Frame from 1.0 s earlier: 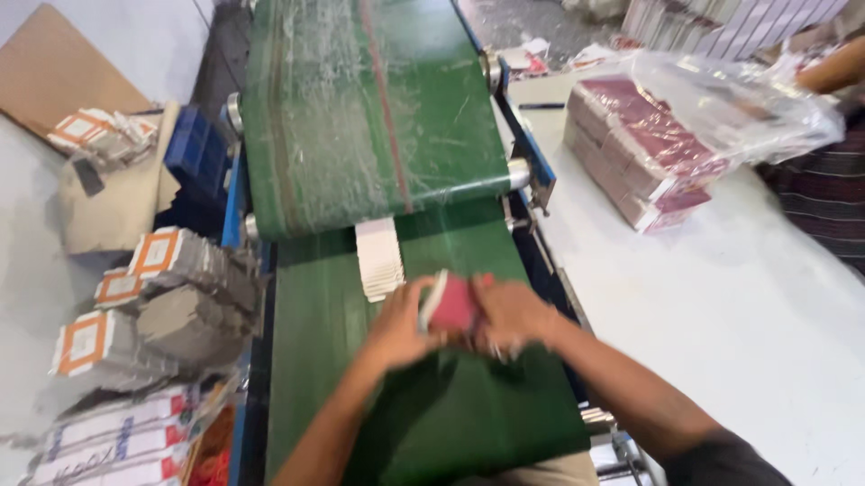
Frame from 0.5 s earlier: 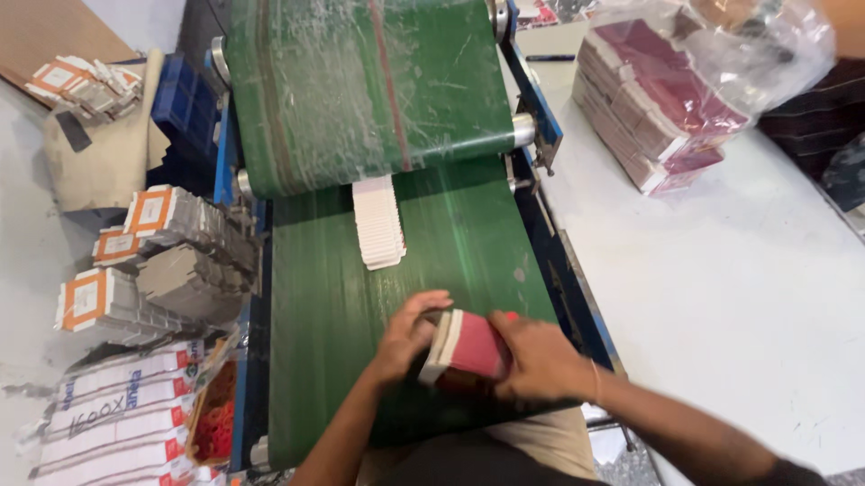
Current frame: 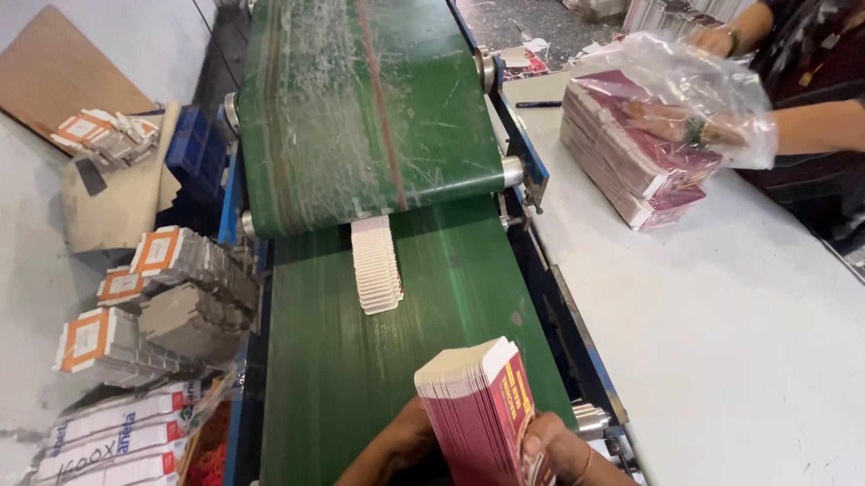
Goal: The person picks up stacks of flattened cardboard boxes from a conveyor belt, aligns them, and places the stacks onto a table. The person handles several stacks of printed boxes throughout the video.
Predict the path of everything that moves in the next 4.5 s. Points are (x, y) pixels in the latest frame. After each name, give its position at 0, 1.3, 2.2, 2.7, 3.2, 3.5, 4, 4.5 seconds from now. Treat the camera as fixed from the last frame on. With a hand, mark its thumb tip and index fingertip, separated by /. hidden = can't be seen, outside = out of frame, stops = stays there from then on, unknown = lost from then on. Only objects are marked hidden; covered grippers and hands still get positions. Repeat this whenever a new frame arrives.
stack of red printed flattened boxes: (480, 416) (494, 347) (729, 374) (750, 379) stops
left hand: (470, 402)/(480, 378) (470, 416)/(470, 394) (401, 337)/(339, 300) (401, 317)/(359, 289) (373, 274)/(362, 263) (373, 277)/(362, 266) (374, 279)/(358, 267) (371, 289)/(354, 279)
right hand: (531, 443)/(485, 429) (509, 348)/(496, 341) (638, 335)/(677, 317) (402, 302)/(414, 286) (383, 284)/(406, 261) (387, 286)/(403, 265) (387, 289)/(401, 266) (386, 299)/(397, 277)

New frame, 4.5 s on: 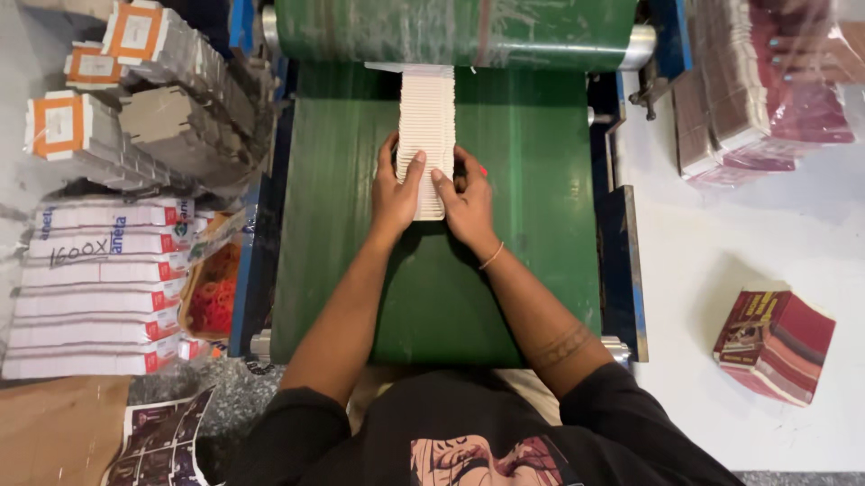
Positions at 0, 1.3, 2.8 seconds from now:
batch of white-flapped flattened boxes: (427, 146) (422, 141) (517, 111)
left hand: (419, 158)/(397, 138) (414, 135)/(386, 128) (537, 131)/(503, 93)
right hand: (436, 175)/(452, 150) (415, 116)/(423, 81) (547, 147)/(557, 120)

